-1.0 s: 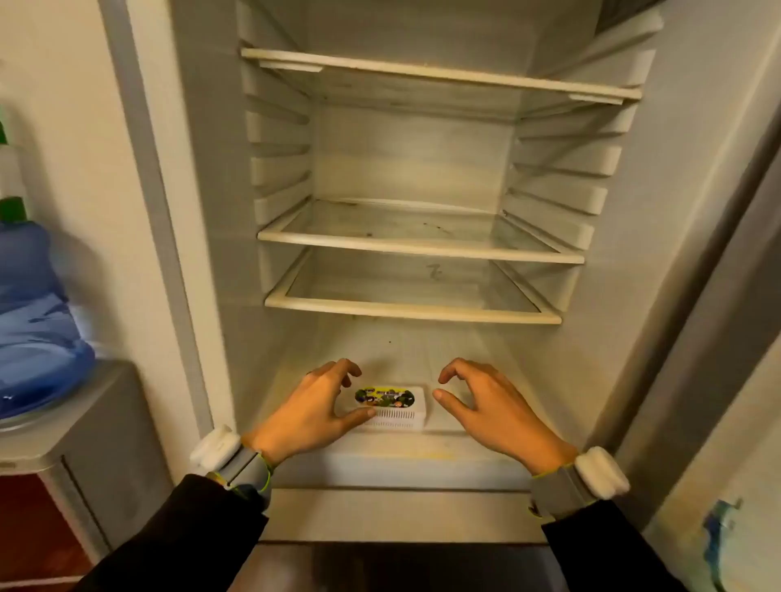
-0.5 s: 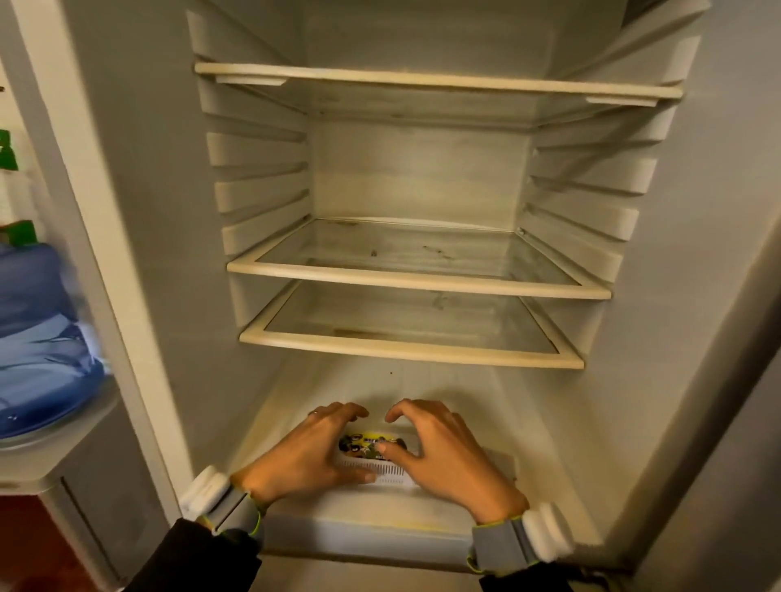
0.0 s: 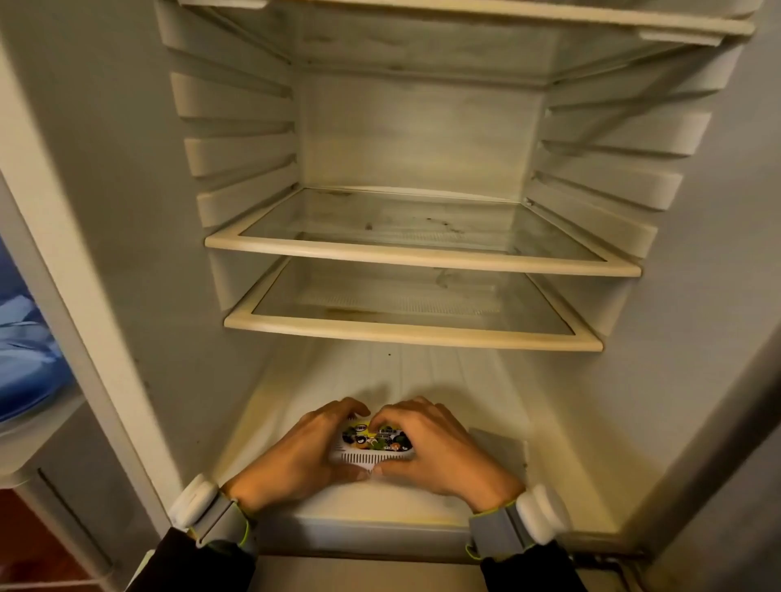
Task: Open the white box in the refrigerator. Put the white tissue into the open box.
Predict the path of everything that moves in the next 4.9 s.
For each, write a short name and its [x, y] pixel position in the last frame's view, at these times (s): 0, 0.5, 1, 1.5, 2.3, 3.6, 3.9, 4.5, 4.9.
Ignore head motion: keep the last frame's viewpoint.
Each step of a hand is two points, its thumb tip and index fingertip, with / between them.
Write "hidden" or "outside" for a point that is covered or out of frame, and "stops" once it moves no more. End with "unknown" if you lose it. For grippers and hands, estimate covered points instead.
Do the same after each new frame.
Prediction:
white vented box lid with colorful label: [373, 441] [369, 440] [373, 439] [375, 438] [380, 427] [375, 394] stops
folded white tissue: [495, 453] [495, 453] [495, 453] [495, 453] [495, 453] [495, 453] [495, 453] [493, 457] [413, 414]
left hand: [374, 470]/[374, 414] [362, 473]/[365, 413] [361, 475]/[361, 416] [362, 474]/[360, 415] [361, 474]/[361, 412] [364, 478]/[356, 408] [450, 453]/[443, 397] [481, 469]/[487, 433] [414, 428]/[418, 398]
right hand: [369, 466]/[367, 423] [372, 474]/[371, 430] [371, 467]/[372, 432] [373, 466]/[374, 430] [405, 456]/[394, 416] [423, 402]/[415, 381] [492, 424]/[488, 402] [489, 471]/[483, 440] [420, 429]/[413, 404]

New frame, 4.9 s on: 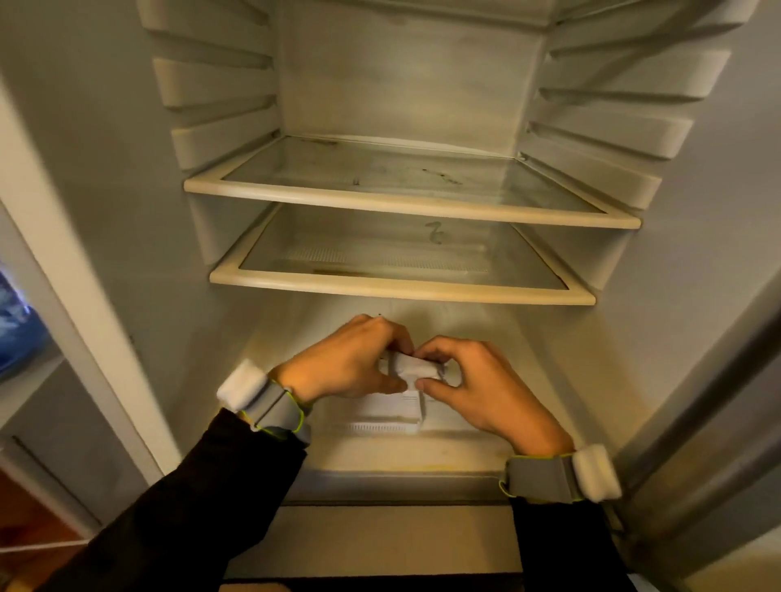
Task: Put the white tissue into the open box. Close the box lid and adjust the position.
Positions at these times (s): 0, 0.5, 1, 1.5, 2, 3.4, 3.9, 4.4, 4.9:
white vented box lid with colorful label: [370, 351] [370, 351] [370, 351] [370, 351] [371, 352] [374, 389] [372, 395] stops
folded white tissue: [411, 369] [374, 400] [375, 405] [374, 404] [379, 405] hidden hidden hidden hidden
left hand: [411, 383]/[415, 354] [369, 412]/[372, 381] [363, 414]/[366, 387] [359, 411]/[362, 388] [356, 350]/[354, 317] [340, 415]/[356, 365] [341, 423]/[354, 370] stops
right hand: [418, 383]/[410, 359] [381, 413]/[377, 389] [387, 414]/[381, 391] [386, 415]/[383, 386] [389, 365]/[388, 332] [398, 416]/[390, 365] [396, 423]/[389, 372] [398, 428]/[390, 375] [398, 431]/[389, 376]

